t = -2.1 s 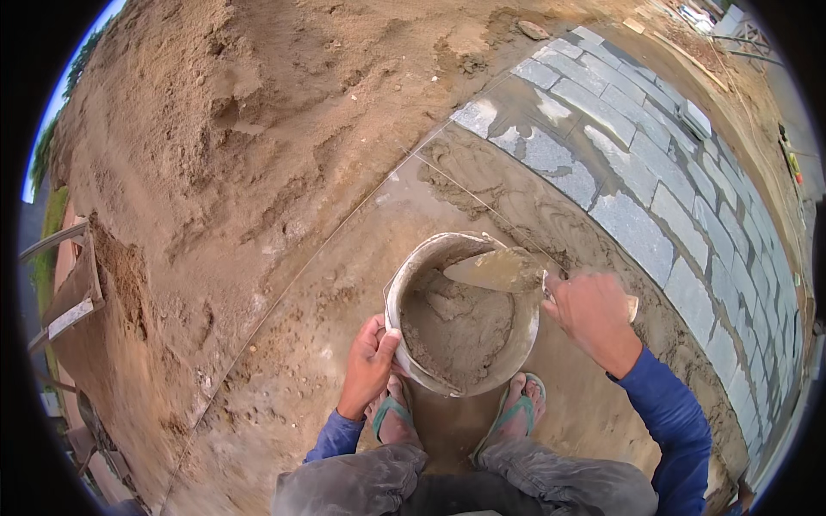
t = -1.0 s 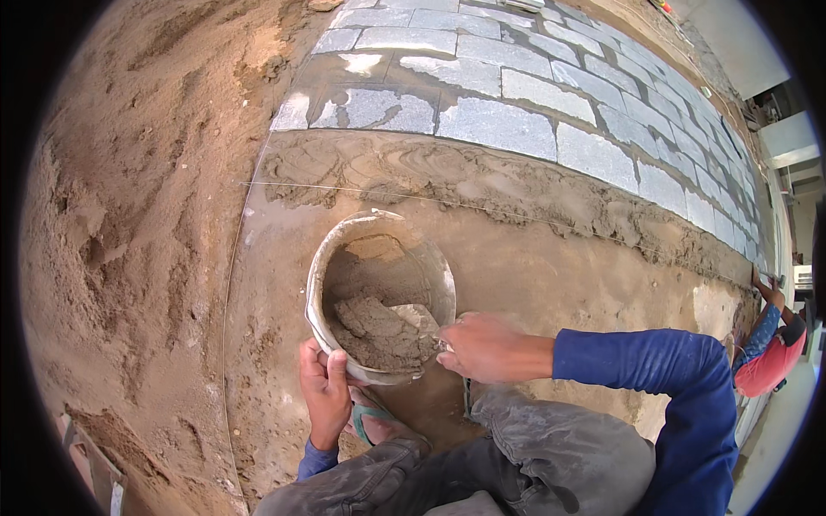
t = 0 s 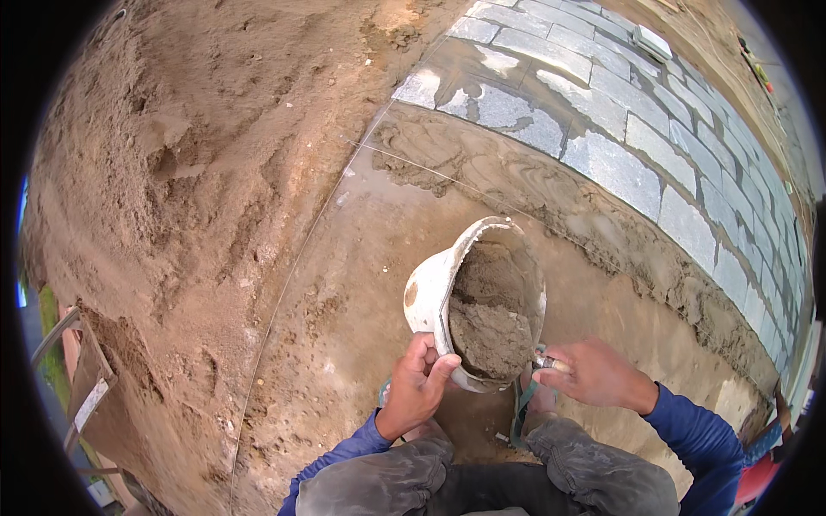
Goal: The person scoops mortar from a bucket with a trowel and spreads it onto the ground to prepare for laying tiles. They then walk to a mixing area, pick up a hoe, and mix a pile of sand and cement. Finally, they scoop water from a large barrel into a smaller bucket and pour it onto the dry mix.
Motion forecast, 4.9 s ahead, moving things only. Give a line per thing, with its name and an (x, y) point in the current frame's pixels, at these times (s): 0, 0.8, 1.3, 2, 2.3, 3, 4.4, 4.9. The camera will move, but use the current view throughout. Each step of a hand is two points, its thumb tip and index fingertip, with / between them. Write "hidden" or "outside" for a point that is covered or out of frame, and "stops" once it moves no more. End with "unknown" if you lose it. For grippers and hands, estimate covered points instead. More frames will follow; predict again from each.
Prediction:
white mortar bucket: (478, 303) (421, 308) (415, 310) (420, 307) (418, 313) (421, 304) (468, 297) (484, 299)
steel trowel with wooden handle: (515, 352) (617, 231) (578, 190) (560, 186) (550, 196) (627, 236) (477, 305) (497, 313)
left hand: (454, 358)/(448, 344) (358, 357)/(361, 349) (354, 358)/(359, 352) (358, 356)/(364, 351) (354, 357)/(360, 353) (358, 353)/(363, 348) (408, 335)/(408, 326) (421, 340)/(419, 329)
right hand: (541, 378)/(562, 374) (627, 255)/(635, 248) (606, 201)/(617, 214) (586, 189)/(603, 207) (571, 189)/(591, 206) (647, 238)/(659, 248) (515, 332)/(523, 324) (511, 342)/(514, 341)

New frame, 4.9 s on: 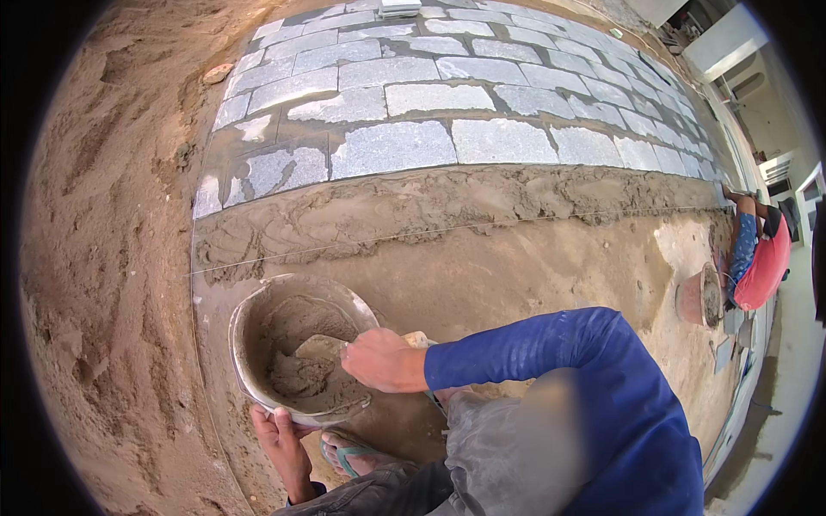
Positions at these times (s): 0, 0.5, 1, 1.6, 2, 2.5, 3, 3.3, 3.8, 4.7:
white mortar bucket: (307, 350) (314, 351) (320, 350) (293, 359) (276, 368) (258, 379) (255, 387) (257, 383) (296, 349) (323, 346)
steel trowel with wooden handle: (330, 352) (331, 353) (344, 376) (335, 362) (464, 276) (534, 190) (516, 206) (505, 179) (406, 214) (371, 359)
left hand: (277, 409)/(277, 400) (284, 405)/(282, 391) (291, 403)/(290, 392) (260, 412)/(266, 405) (238, 420)/(244, 411) (230, 429)/(231, 420) (229, 435)/(235, 428) (231, 430)/(239, 425) (260, 408)/(253, 395) (308, 406)/(299, 399)
right hand: (358, 368)/(363, 364) (352, 377)/(371, 367) (363, 389)/(389, 386) (373, 375)/(401, 373) (504, 290)/(514, 292) (545, 201)/(549, 190) (538, 199)/(546, 197) (535, 171)/(543, 172) (460, 208)/(456, 191) (406, 357)/(414, 344)

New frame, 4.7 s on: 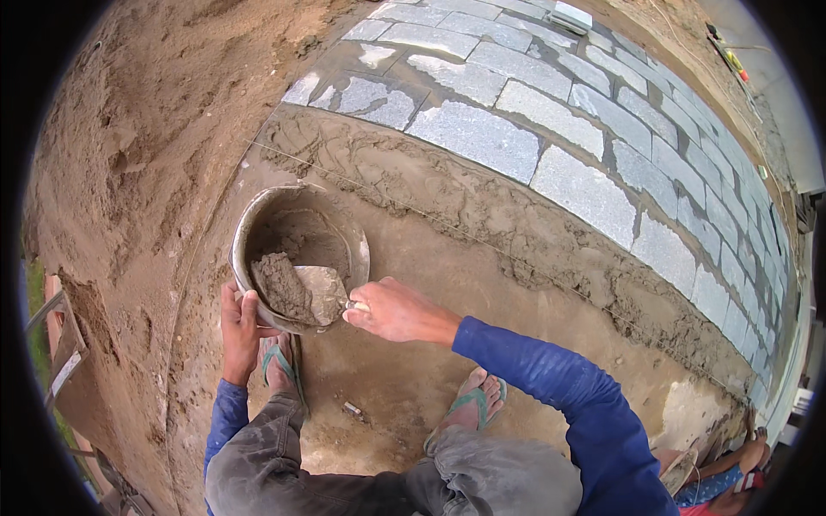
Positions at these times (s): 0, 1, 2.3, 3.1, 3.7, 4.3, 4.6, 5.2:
white mortar bucket: (301, 258) (295, 254) (304, 246) (298, 236) (283, 239) (270, 230) stops
steel trowel with wooden handle: (325, 295) (492, 200) (569, 268) (642, 293) (660, 305) (663, 312) (674, 342) (650, 327)
left hand: (251, 292)/(252, 283) (239, 281)/(242, 274) (240, 259)/(244, 259) (233, 244)/(238, 242) (221, 249)/(225, 248) (209, 236)/(208, 230) (222, 261)/(213, 243) (214, 284)/(211, 257)
right hand: (352, 315)/(371, 311) (520, 200)/(537, 213) (594, 276)/(608, 279) (661, 312)/(665, 320) (675, 327)/(675, 341) (675, 330)/(679, 337) (680, 357)/(680, 370) (646, 348)/(642, 359)

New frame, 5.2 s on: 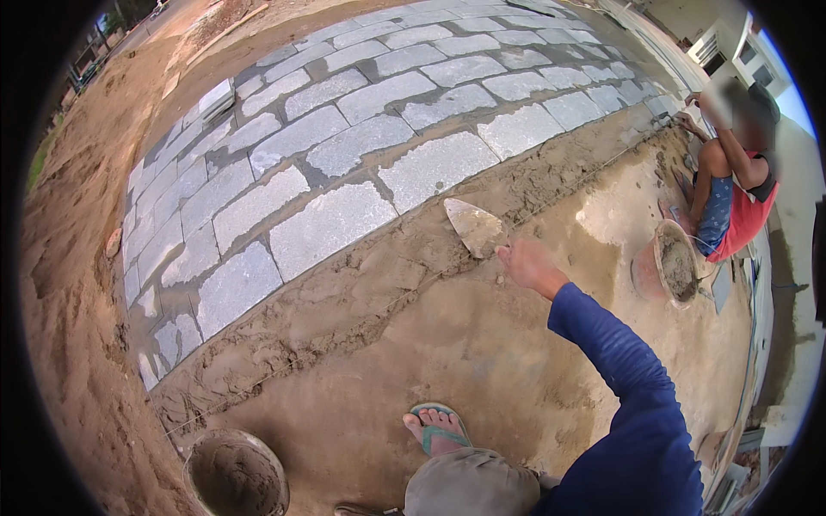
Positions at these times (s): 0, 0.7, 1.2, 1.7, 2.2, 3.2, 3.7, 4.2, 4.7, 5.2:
white mortar bucket: (236, 475) (230, 461) (235, 459) (236, 475) (238, 478) (249, 470) (250, 469) (248, 480) (250, 463) (257, 496)
steel trowel with wooden handle: (481, 233) (539, 190) (554, 188) (479, 232) (381, 291) (339, 379) (288, 342) (221, 414) (200, 474) (228, 505)
left hand: outside (233, 496)/(220, 491) (226, 494)/(218, 492) outside/(224, 515) outside outside/(242, 512) (242, 515)/(242, 510) outside outside/(235, 512) outside
right hand: (497, 251)/(510, 256) (551, 199)/(560, 202) (568, 197)/(573, 208) (506, 233)/(510, 252) (402, 294)/(412, 313) (376, 384)/(390, 370) (310, 324)/(324, 312) (264, 404)/(253, 385) (223, 447)/(212, 442) (261, 489)/(253, 482)

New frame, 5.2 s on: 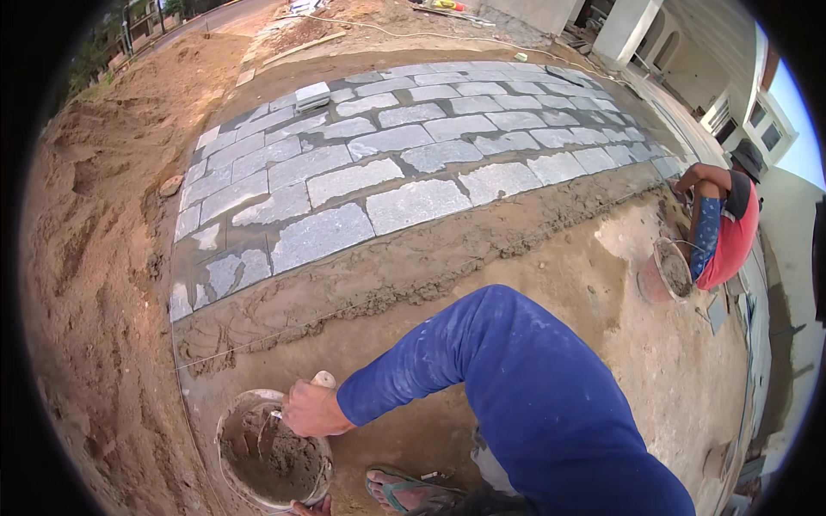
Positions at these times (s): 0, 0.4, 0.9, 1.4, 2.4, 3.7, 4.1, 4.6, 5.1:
white mortar bucket: (274, 450) (263, 410) (280, 415) (304, 434) (684, 406) (677, 399) stops
steel trowel with wooden handle: (271, 423) (289, 422) (311, 420) (333, 417) (684, 411) (676, 402) stops
left hand: (281, 492)/(274, 492) (237, 472)/(233, 462) (313, 489)/(259, 468) outside outside outside outside outside (601, 486)/(602, 461)
right hand: (307, 421)/(301, 412) (286, 434)/(289, 425) (249, 423)/(260, 430) (257, 473)/(292, 483) (694, 406)/(693, 425) unknown

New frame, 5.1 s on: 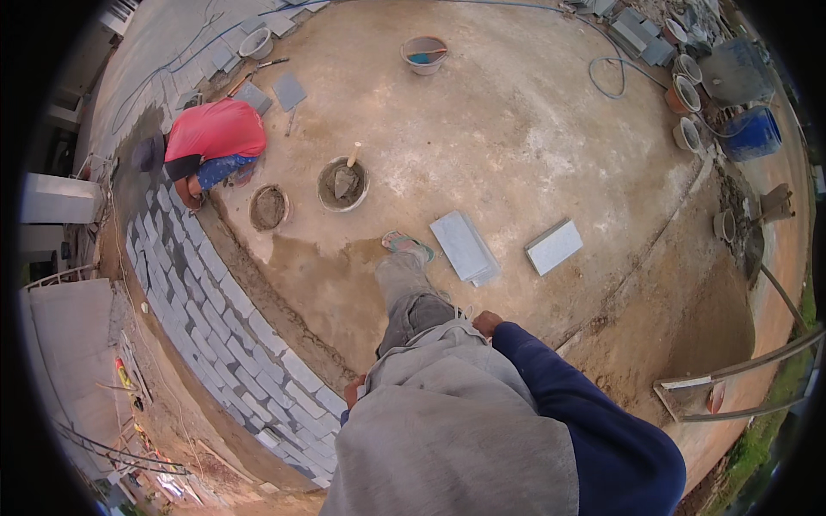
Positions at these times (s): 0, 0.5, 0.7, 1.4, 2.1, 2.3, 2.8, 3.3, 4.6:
left hand: (369, 381)/(365, 378) (361, 357)/(364, 361) (379, 360)/(379, 361) (398, 216)/(401, 224) (481, 86)/(474, 90) (489, 72)/(482, 76) (573, 46)/(568, 49) (649, 74)/(644, 76) (732, 130)/(729, 131)
right hand: (470, 330)/(475, 334) (479, 309)/(485, 310) (478, 266)/(481, 265) (571, 244)/(571, 248) (597, 159)/(591, 166) (608, 150)/(601, 154) (597, 161)/(594, 165) (670, 163)/(666, 163) (739, 197)/(736, 195)

